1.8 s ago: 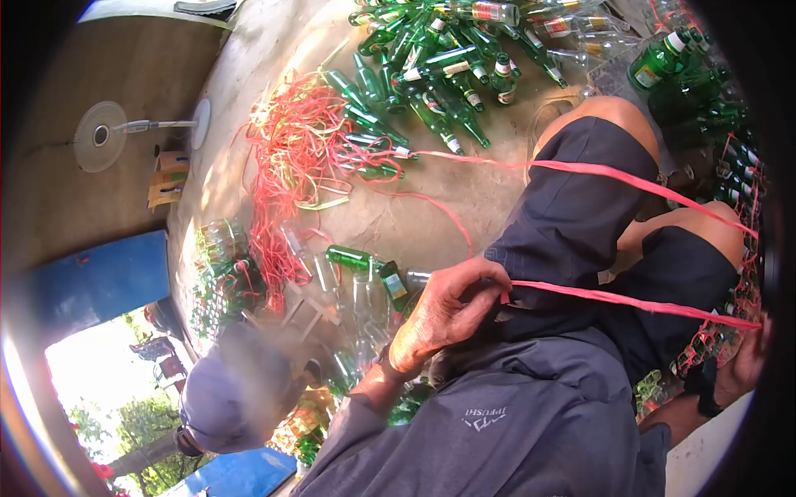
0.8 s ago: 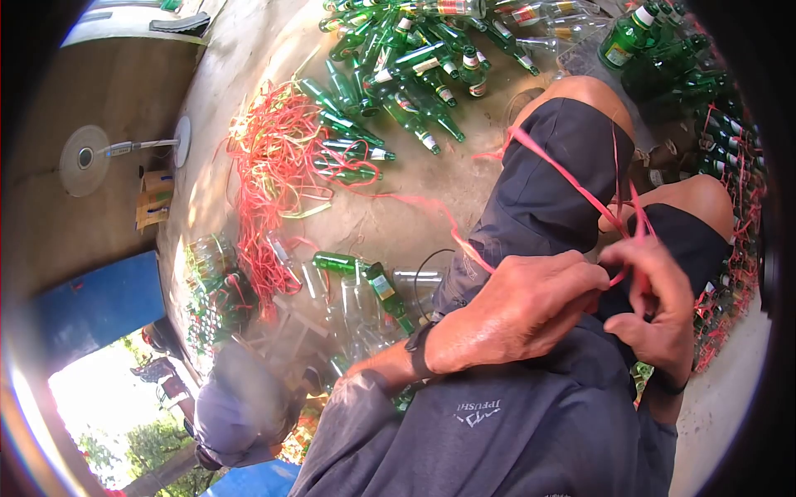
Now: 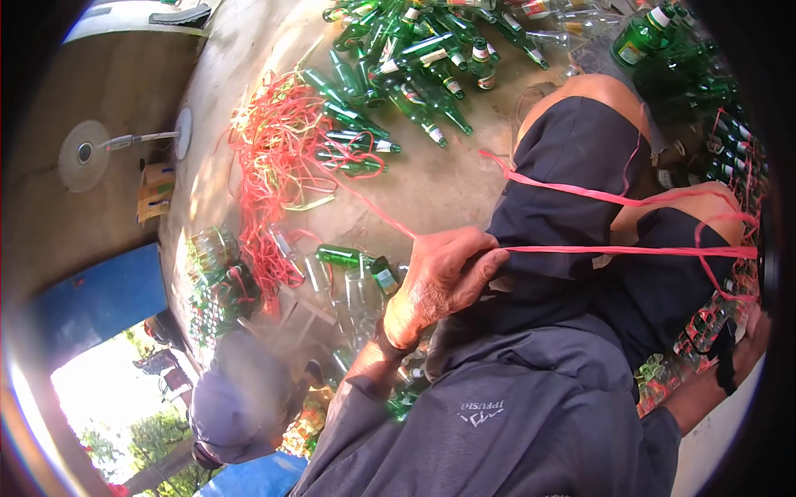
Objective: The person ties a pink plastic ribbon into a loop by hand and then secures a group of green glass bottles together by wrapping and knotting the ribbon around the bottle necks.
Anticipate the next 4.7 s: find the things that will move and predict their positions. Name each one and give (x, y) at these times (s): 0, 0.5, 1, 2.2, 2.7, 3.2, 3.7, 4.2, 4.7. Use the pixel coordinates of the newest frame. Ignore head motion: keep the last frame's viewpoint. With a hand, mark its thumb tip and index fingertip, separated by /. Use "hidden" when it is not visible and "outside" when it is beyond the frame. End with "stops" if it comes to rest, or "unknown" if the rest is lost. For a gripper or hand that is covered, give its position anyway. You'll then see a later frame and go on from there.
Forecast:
pink plastic ribbon: (647, 251) (660, 218) (663, 262) (679, 230) (636, 238) (653, 276) (654, 281) (657, 265) (651, 233)
left hand: (502, 253)/(492, 249) (591, 307)/(584, 297) (606, 296)/(601, 285) (513, 253)/(503, 244) (504, 242)/(501, 232) (398, 174)/(395, 170) (360, 181)/(357, 173) (364, 183)/(360, 166) (333, 181)/(331, 176)

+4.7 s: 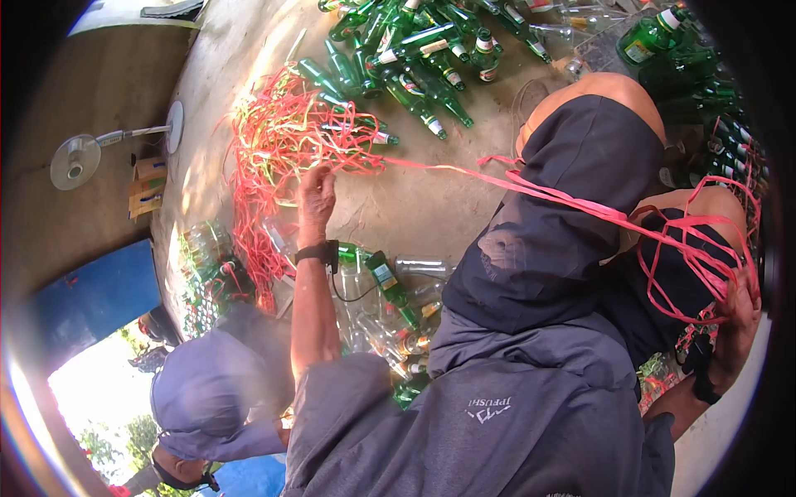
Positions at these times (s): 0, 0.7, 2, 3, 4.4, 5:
pink plastic ribbon: (659, 236) (636, 217) (620, 213) (690, 229) (711, 291) (727, 295)
left hand: (329, 175)/(328, 169) (290, 197)/(289, 193) (427, 137)/(425, 129) (560, 257)/(567, 243) (389, 156)/(393, 152) (370, 140)/(364, 144)

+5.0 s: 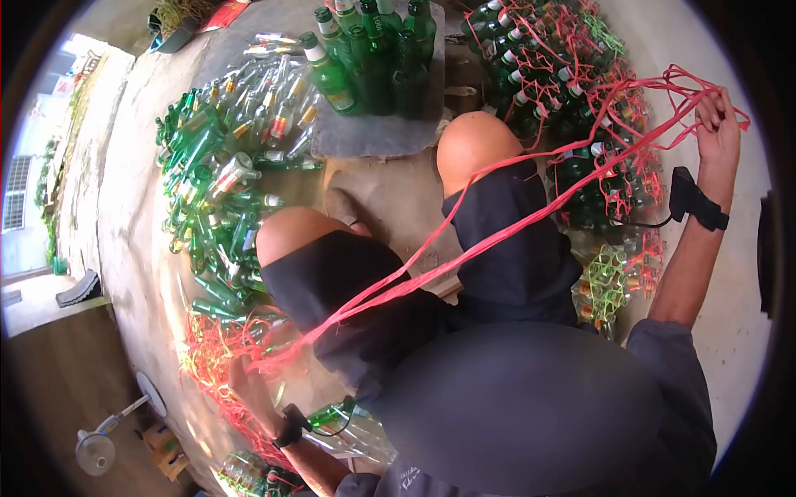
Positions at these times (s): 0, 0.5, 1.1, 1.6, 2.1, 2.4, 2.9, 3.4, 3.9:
pink plastic ribbon: (535, 217) (507, 215) (390, 249) (325, 277) (270, 316) (287, 317) (272, 293) (297, 275) (366, 238)
left hand: (249, 360)/(252, 360) (222, 345)/(227, 339) (209, 327)/(207, 314) (196, 331)/(194, 322) (173, 336)/(164, 325) (167, 328)/(159, 317) (167, 314)/(155, 299) (192, 301)/(179, 289) (196, 282)/(183, 267)
right hand: (718, 86)/(719, 98) (708, 98)/(706, 102) (667, 95)/(667, 94) (592, 131)/(593, 132) (586, 149)/(578, 144) (542, 184)/(528, 158) (392, 296)/(366, 290) (486, 239)/(488, 230) (581, 187)/(580, 182)

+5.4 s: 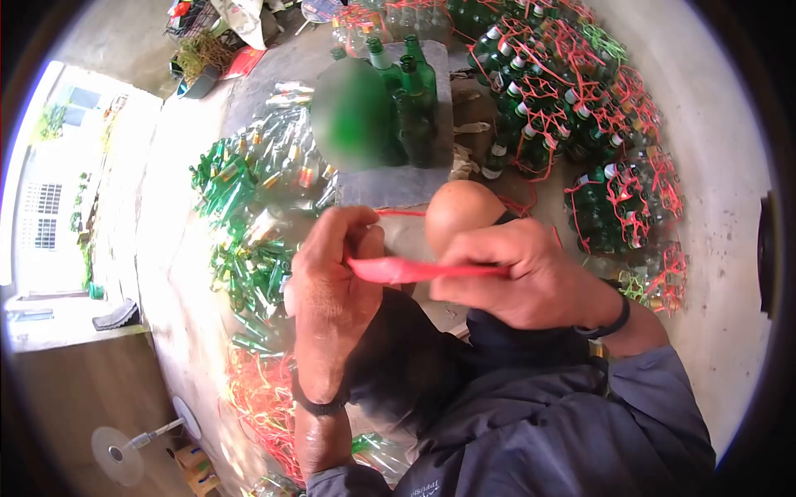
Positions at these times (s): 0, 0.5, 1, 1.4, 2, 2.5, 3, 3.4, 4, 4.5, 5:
pink plastic ribbon: (429, 270) (492, 200) (498, 219) (484, 204) (408, 103) (354, 12) (399, 45) (464, 197) (476, 199) (470, 203) (467, 204)
left hand: (368, 232)/(369, 220) (387, 278)/(386, 272) (411, 299)/(409, 291) (427, 231)/(430, 244) (253, 125)/(273, 129) (249, 80)/(261, 82) (307, 102)/(314, 110) (324, 140)/(327, 148) (344, 162)/(341, 163) (353, 173)/(357, 180) (362, 180)/(364, 183)
right hand: (451, 294)/(444, 286) (604, 124)/(596, 151) (582, 180)/(579, 177) (535, 227)/(521, 203) (536, 127)/(539, 147) (474, 20)/(469, 32) (432, 42)/(437, 54) (438, 80)/(445, 89) (435, 93)/(439, 103) (440, 141)/(436, 129) (426, 163)/(435, 142)

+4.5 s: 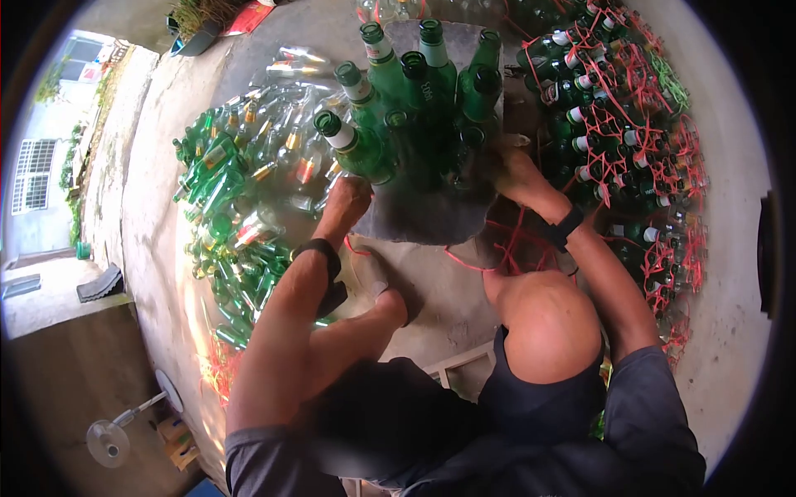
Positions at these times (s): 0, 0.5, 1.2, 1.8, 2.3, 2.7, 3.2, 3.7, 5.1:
pink plastic ribbon: (504, 255) (501, 255) (495, 260) (480, 270) (483, 174) (486, 164) (376, 210) (381, 202) (467, 198)
left hand: (367, 188)/(370, 196) (376, 197)/(378, 199) (386, 200)/(391, 206) (399, 204)/(405, 209) (392, 208)/(400, 210) (397, 211)/(406, 211) (392, 227)/(399, 226) (406, 225)/(416, 229) (486, 200)/(496, 210)
right hand: (484, 170)/(480, 150) (463, 199)/(478, 170) (459, 200)/(476, 180) (458, 198)/(480, 182) (460, 198)/(480, 186) (461, 197)/(481, 191) (461, 196)/(481, 186) (460, 198)/(479, 184) (492, 240)/(490, 254)

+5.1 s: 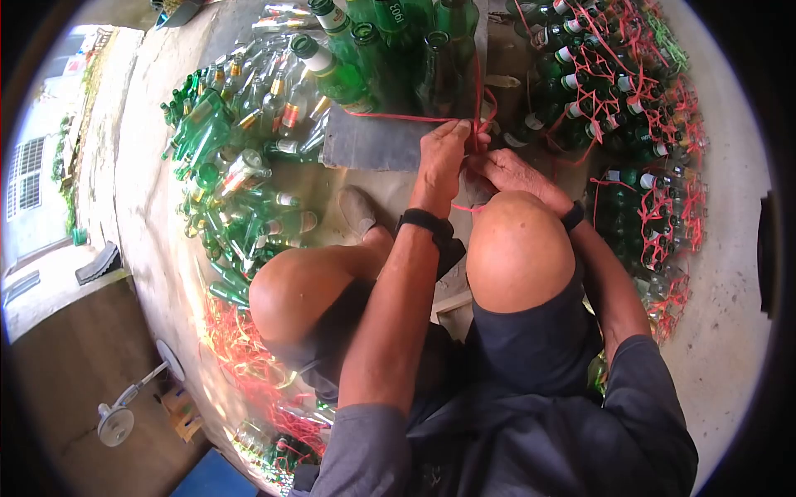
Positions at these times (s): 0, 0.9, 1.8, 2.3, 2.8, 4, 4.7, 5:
pink plastic ribbon: (448, 121) (447, 123) (394, 112) (401, 110) (404, 114) (438, 127) (456, 131) (458, 133)
left hand: (467, 122)/(478, 133) (463, 126)/(471, 139) (452, 126)/(455, 125) (457, 131)/(458, 135) (448, 146)/(458, 142) (457, 136)/(463, 149) (463, 139)/(468, 147) (462, 135)/(469, 145)
right hand: (475, 162)/(475, 180) (482, 136)/(484, 154) (401, 407)/(373, 395) (380, 371)/(367, 358) (376, 426)/(382, 420) (423, 426)/(414, 419) (482, 132)/(477, 118) (473, 138)/(477, 139)

